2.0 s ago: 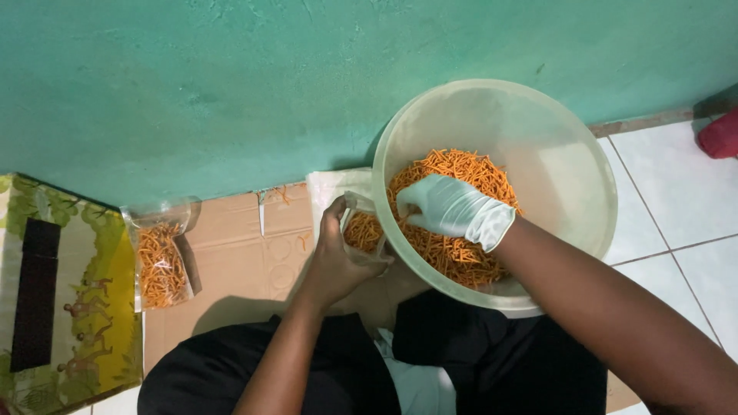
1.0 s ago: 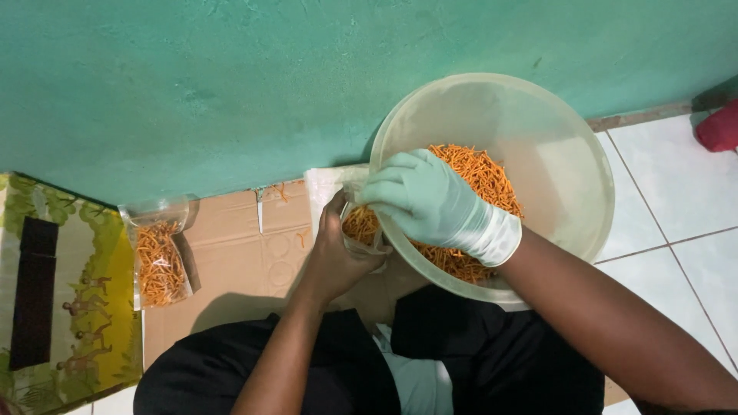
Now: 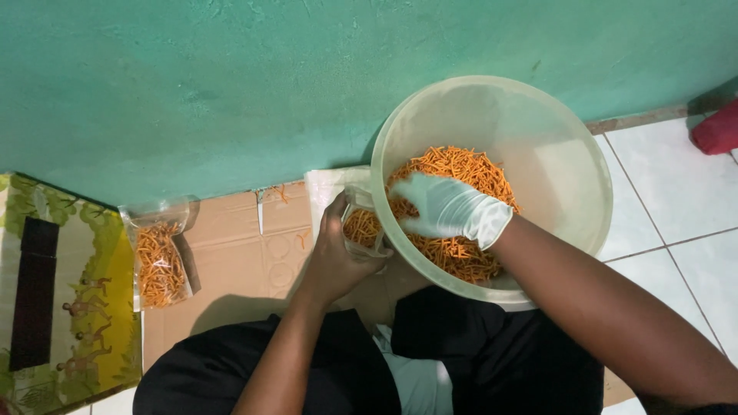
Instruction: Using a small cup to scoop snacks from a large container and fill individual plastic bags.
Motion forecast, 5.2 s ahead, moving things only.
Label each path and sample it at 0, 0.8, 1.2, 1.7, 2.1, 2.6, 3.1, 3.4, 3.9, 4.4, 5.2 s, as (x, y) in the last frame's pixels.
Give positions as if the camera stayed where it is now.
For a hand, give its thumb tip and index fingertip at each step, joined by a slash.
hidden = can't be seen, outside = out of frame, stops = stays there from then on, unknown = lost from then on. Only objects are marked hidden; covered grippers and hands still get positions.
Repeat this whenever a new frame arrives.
right hand: (403, 223)/(399, 200) (400, 204)/(399, 203) (403, 179)/(405, 175) (398, 194)/(395, 195) (383, 208)/(382, 206) (369, 213)/(358, 199) (374, 202)/(363, 194) (406, 186)/(392, 182) (394, 240)/(390, 215) (392, 233)/(397, 221) (398, 225)/(401, 221)

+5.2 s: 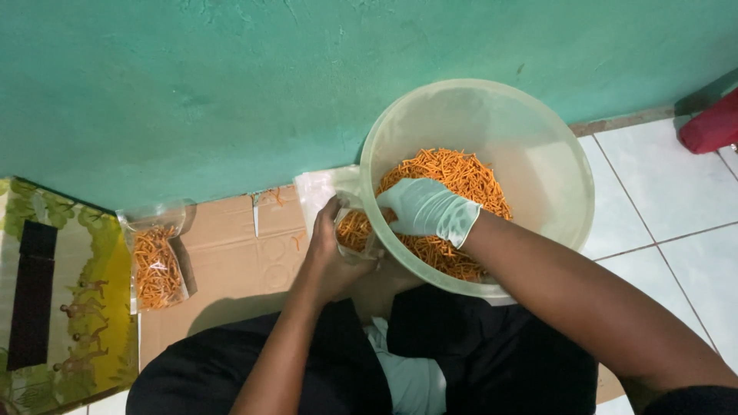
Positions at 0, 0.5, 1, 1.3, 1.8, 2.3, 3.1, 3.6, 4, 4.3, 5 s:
right hand: (392, 223)/(395, 219) (390, 195)/(402, 199) (389, 181)/(398, 180) (386, 184)/(397, 184) (390, 147)/(382, 145) (346, 209)/(344, 204) (358, 223)/(346, 209) (406, 211)/(405, 192) (379, 230)/(375, 208) (380, 223)/(379, 207) (399, 210)/(397, 201)

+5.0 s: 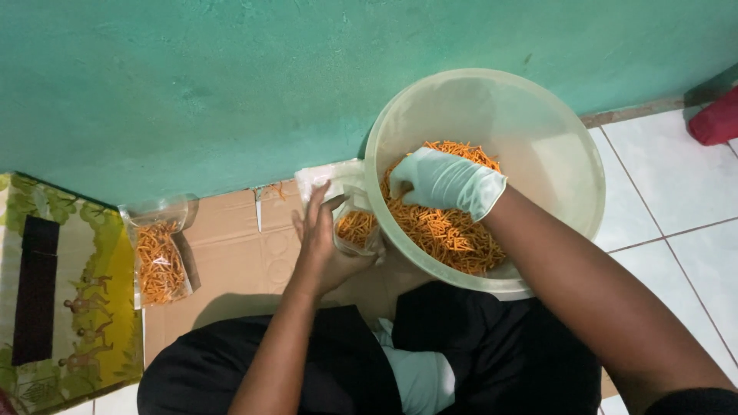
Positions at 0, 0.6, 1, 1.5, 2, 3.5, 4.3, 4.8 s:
left hand: (380, 257)/(347, 196) (380, 256)/(349, 197) (383, 254)/(351, 194) (384, 260)/(354, 202) (389, 254)/(360, 188) (384, 248)/(342, 197) stops
right hand: (403, 203)/(401, 195) (420, 168)/(406, 160) (376, 202)/(365, 189) (371, 208)/(366, 196) (364, 220)/(351, 204) (394, 235)/(394, 205) (399, 202)/(401, 194) (410, 164)/(402, 157)

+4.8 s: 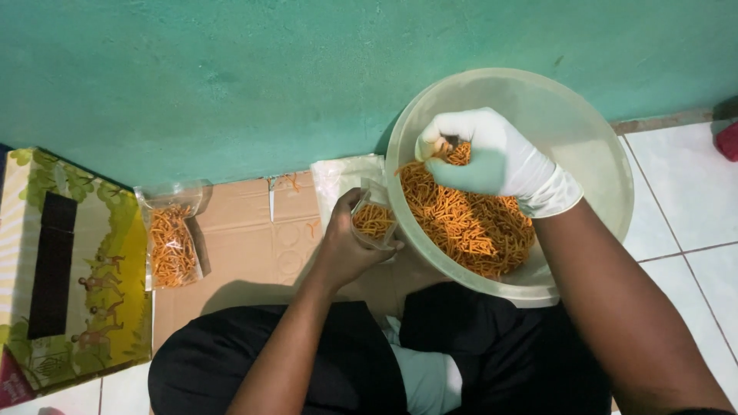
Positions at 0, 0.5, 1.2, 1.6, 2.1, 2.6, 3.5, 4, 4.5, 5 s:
right hand: (435, 166)/(428, 158) (391, 208)/(387, 204) (405, 188)/(394, 181) (430, 178)/(423, 166) (395, 238)/(395, 215) (402, 231)/(408, 220) (424, 186)/(421, 185) (413, 158)/(420, 163) (380, 195)/(380, 198) (379, 199)/(377, 204)

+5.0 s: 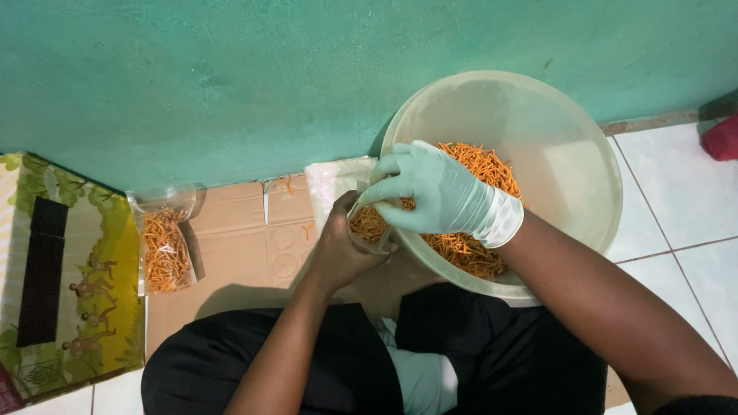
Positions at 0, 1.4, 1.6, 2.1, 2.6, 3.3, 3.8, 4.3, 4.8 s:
clear plastic snack bag: (369, 224) (370, 224) (370, 222) (360, 210) (360, 217) stops
left hand: (396, 254)/(362, 196) (394, 256)/(364, 202) (396, 255)/(364, 202) (386, 236)/(349, 189) (385, 244)/(350, 193) (395, 244)/(358, 192) (393, 244)/(357, 193) stops
right hand: (375, 200)/(374, 205) (430, 229)/(422, 196) (419, 247)/(408, 198) (418, 240)/(416, 216) (423, 226)/(423, 218) (426, 178)/(423, 174) (390, 182)/(385, 178) (376, 205)/(375, 203) (405, 177)/(400, 185)

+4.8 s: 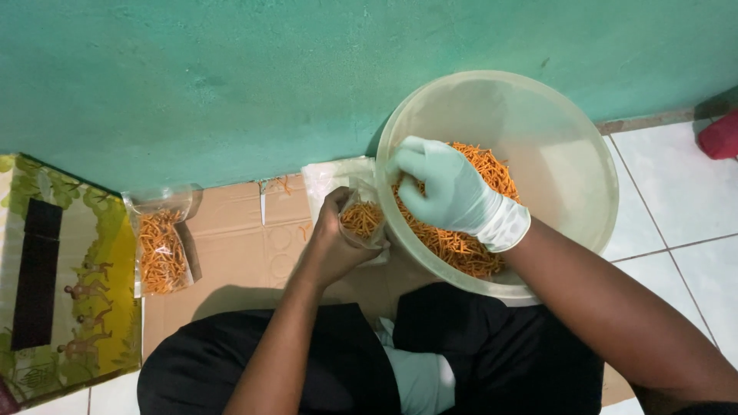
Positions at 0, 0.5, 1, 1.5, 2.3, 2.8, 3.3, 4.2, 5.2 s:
right hand: (400, 176)/(396, 184) (396, 227)/(395, 196) (401, 213)/(401, 206) (411, 190)/(406, 185) (372, 200)/(362, 196) (385, 189)/(369, 188) (402, 233)/(393, 184) (402, 218)/(405, 214) (412, 167)/(417, 163)

